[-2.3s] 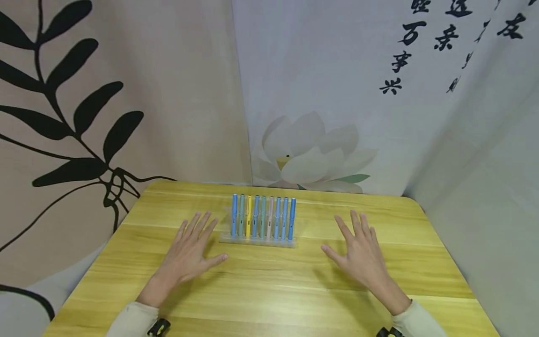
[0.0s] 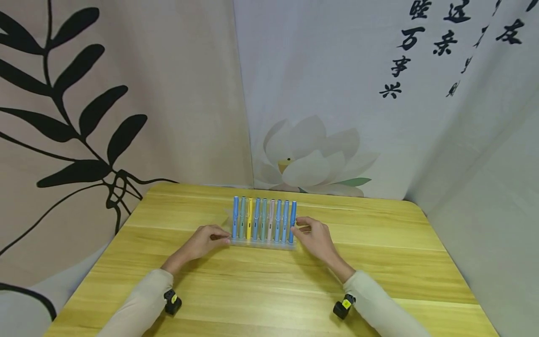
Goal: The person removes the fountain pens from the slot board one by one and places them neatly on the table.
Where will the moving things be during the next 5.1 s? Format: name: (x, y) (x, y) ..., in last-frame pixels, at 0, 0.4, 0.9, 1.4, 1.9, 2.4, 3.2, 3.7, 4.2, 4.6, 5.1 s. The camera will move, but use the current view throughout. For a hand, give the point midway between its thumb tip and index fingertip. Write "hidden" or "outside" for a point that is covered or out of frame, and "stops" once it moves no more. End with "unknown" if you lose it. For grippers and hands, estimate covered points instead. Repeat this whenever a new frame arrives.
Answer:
dark blue fountain pen: (293, 222) (293, 222) (294, 220) (299, 218) (308, 221) (319, 228) (325, 242) (325, 246) (324, 248) stops
right hand: (288, 223) (286, 225) (287, 222) (292, 218) (302, 221) (313, 227) (320, 240) (320, 244) (319, 245) (319, 245) (317, 234)

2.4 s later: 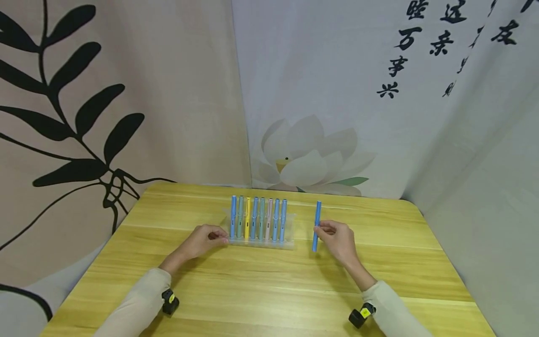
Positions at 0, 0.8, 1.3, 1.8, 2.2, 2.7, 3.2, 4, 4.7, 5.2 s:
dark blue fountain pen: (317, 227) (323, 240) (323, 245) (322, 246) stops
right hand: (311, 226) (317, 239) (317, 243) (317, 244) (317, 244) (315, 233) (297, 225) (277, 226) (276, 228) (279, 218)

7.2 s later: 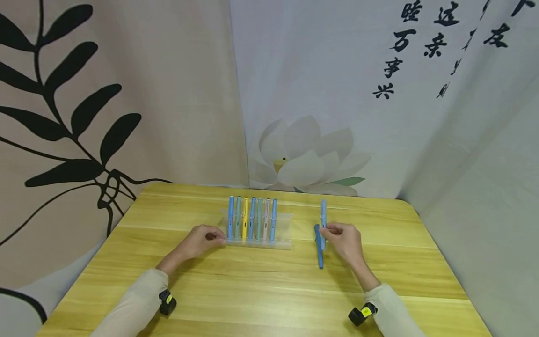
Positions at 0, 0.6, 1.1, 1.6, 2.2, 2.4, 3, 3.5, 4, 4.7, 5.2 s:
light blue fountain pen: (323, 226) (328, 236) (329, 244) (328, 245) stops
right hand: (317, 228) (321, 238) (322, 244) (321, 245) (322, 242) (320, 236) (301, 225) (284, 226) (273, 225) (267, 226) (268, 225)

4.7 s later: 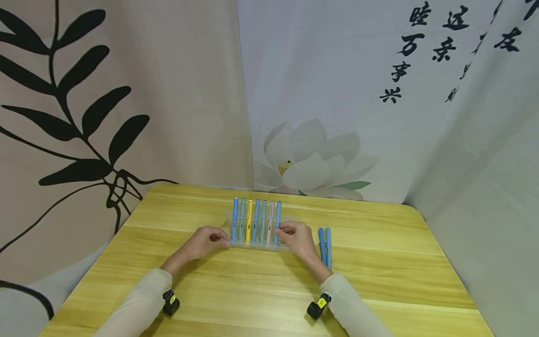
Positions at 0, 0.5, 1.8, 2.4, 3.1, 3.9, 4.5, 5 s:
light blue fountain pen: (278, 224) (278, 223) (296, 218) (312, 221) (328, 227) (340, 236) (340, 246) (339, 250)
right hand: (271, 228) (272, 228) (289, 220) (305, 223) (321, 229) (335, 236) (334, 245) (333, 248)

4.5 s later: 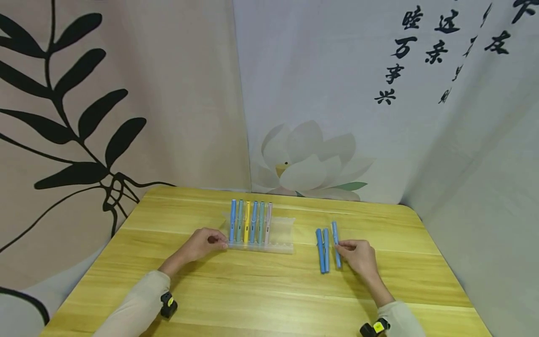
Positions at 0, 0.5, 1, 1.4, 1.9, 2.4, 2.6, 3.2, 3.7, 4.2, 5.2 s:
pink fountain pen: (269, 224) (269, 224) (269, 224) (269, 224) (269, 224) (269, 224) (269, 224) (268, 224) (268, 224) (268, 224) (282, 219)
right hand: (331, 245) (331, 248) (331, 246) (325, 235) (304, 228) (282, 229) (275, 230) (263, 229) (263, 229) (262, 227) (277, 222)

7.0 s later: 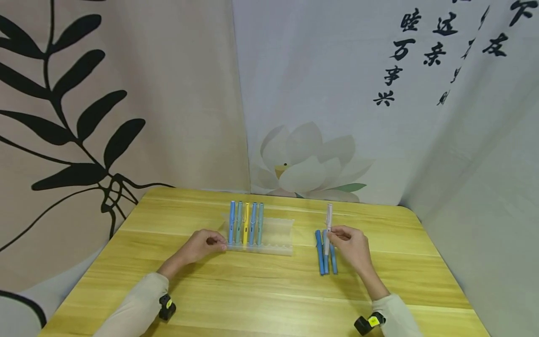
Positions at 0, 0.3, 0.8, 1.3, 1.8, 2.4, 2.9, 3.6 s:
pink fountain pen: (328, 231) (335, 233) (342, 239) (341, 245) (340, 250) (339, 251) (338, 252) hidden
right hand: (323, 231) (330, 234) (337, 240) (336, 246) (336, 251) (334, 251) (332, 240) (302, 229)

